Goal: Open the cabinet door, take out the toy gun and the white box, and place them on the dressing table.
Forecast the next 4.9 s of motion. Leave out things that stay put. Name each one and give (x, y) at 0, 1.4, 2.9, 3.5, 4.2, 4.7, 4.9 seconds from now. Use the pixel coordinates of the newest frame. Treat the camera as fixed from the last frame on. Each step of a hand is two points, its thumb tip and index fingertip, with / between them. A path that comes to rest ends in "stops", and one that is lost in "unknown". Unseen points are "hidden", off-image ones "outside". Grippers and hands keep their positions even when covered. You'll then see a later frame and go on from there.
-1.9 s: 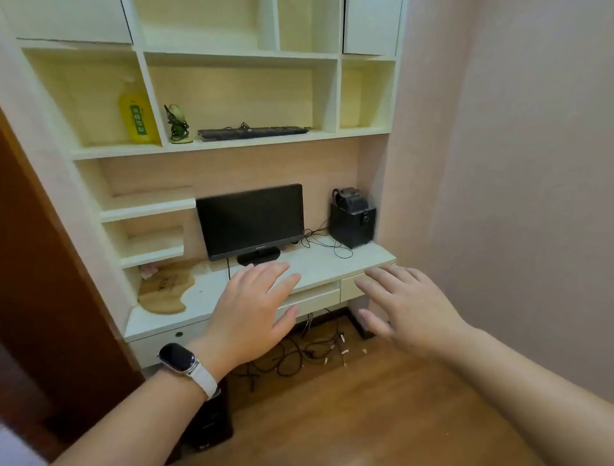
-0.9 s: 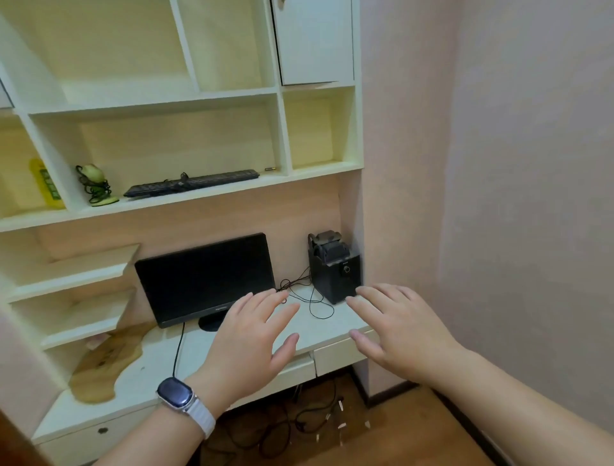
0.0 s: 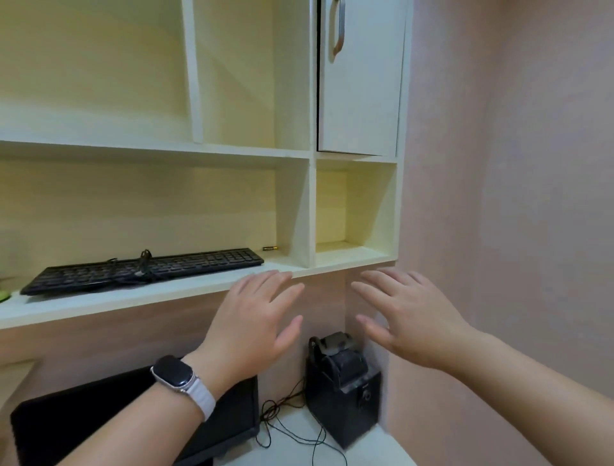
white cabinet door: (363, 77) (370, 77) (448, 54) (450, 58) (438, 96) stops
white and purple toy gun: hidden hidden (337, 125) (337, 125) (337, 125) (341, 123) (347, 115)
left hand: (296, 318)/(295, 289) (314, 178)/(310, 152) (339, 175)/(332, 157) (338, 173)/(332, 157) (354, 147)/(335, 144) (356, 151)/(336, 151) (348, 154)/(344, 150)
right hand: (361, 316)/(361, 290) (320, 150)/(315, 125) (464, 139)/(469, 121) (459, 144)/(467, 130) (334, 132)/(336, 121) (333, 135)/(342, 140) (336, 127)/(336, 134)

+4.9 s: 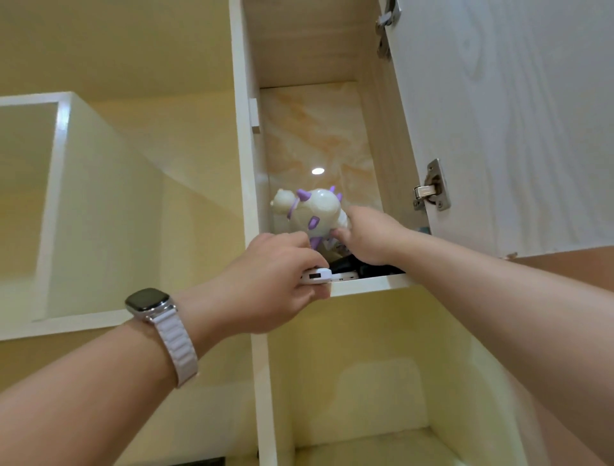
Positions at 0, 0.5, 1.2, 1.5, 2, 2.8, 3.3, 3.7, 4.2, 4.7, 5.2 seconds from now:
white and purple toy gun: (317, 213) (352, 153) (409, 194) (391, 287) hidden hidden hidden hidden hidden hidden hidden
flat white box: (316, 276) (335, 251) (283, 270) (231, 323) outside hidden hidden hidden hidden hidden hidden
left hand: (334, 283)/(333, 275) (336, 245)/(315, 252) (279, 293)/(250, 288) (224, 337)/(180, 361) outside unknown
right hand: (332, 232)/(336, 243) (363, 183)/(369, 189) (406, 246)/(395, 244) (422, 339)/(404, 339) unknown

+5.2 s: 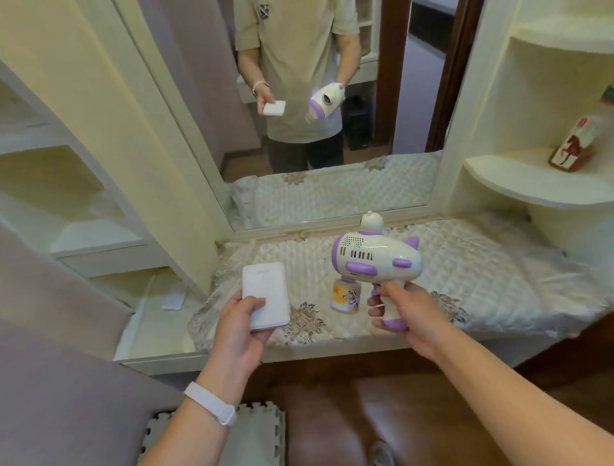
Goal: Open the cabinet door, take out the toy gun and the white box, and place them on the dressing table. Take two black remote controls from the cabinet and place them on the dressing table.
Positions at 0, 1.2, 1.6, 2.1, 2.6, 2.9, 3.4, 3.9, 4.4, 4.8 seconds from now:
white and purple toy gun: (375, 259) (293, 239) (297, 245) (295, 243) (293, 242) (293, 242) (293, 242) hidden hidden hidden
flat white box: (266, 294) (258, 267) (262, 270) (259, 262) (258, 265) (258, 265) (258, 265) hidden hidden hidden
left hand: (265, 303)/(259, 287) (251, 260)/(248, 257) (254, 263)/(253, 257) (257, 265)/(248, 259) (274, 269)/(262, 262) (260, 300)/(246, 296) outside unknown
right hand: (376, 290)/(372, 290) (297, 251)/(293, 250) (301, 256)/(297, 257) (306, 248)/(309, 250) (307, 248)/(302, 246) (288, 273)/(281, 267) outside/(195, 449) unknown

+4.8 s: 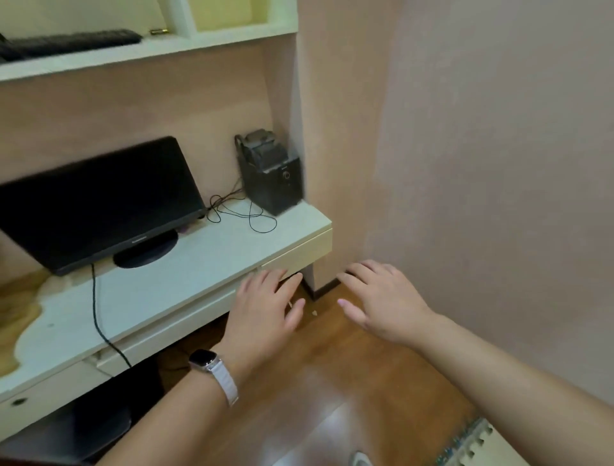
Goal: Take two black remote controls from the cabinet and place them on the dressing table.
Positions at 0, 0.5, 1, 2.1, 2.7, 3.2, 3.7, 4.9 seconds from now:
left hand: (297, 300)/(293, 279) (259, 216)/(253, 202) (202, 143)/(199, 128) outside outside outside outside (230, 19)/(229, 10)
right hand: (342, 301)/(345, 282) (297, 203)/(297, 192) (230, 140)/(234, 129) outside outside outside outside (257, 29)/(262, 14)

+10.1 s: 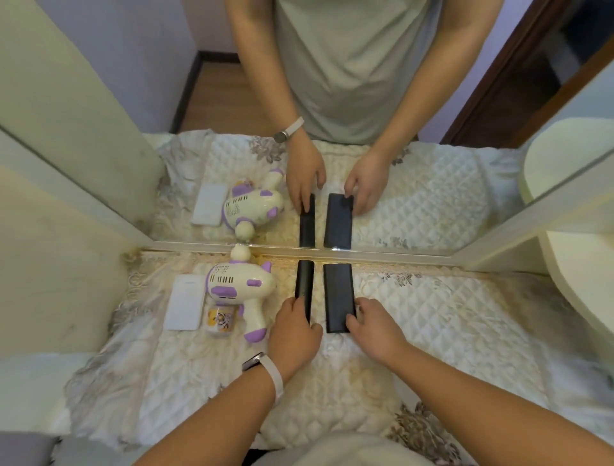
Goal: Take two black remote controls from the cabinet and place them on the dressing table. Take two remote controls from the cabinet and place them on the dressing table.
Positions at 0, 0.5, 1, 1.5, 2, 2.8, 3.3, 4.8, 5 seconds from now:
wide black rectangular device: (340, 297) (330, 288) (330, 288) (330, 288) hidden hidden hidden hidden hidden
left hand: (316, 322)/(305, 298) (323, 370)/(310, 341) outside outside unknown
right hand: (347, 314)/(348, 308) (359, 349)/(349, 316) outside/(277, 440) outside unknown

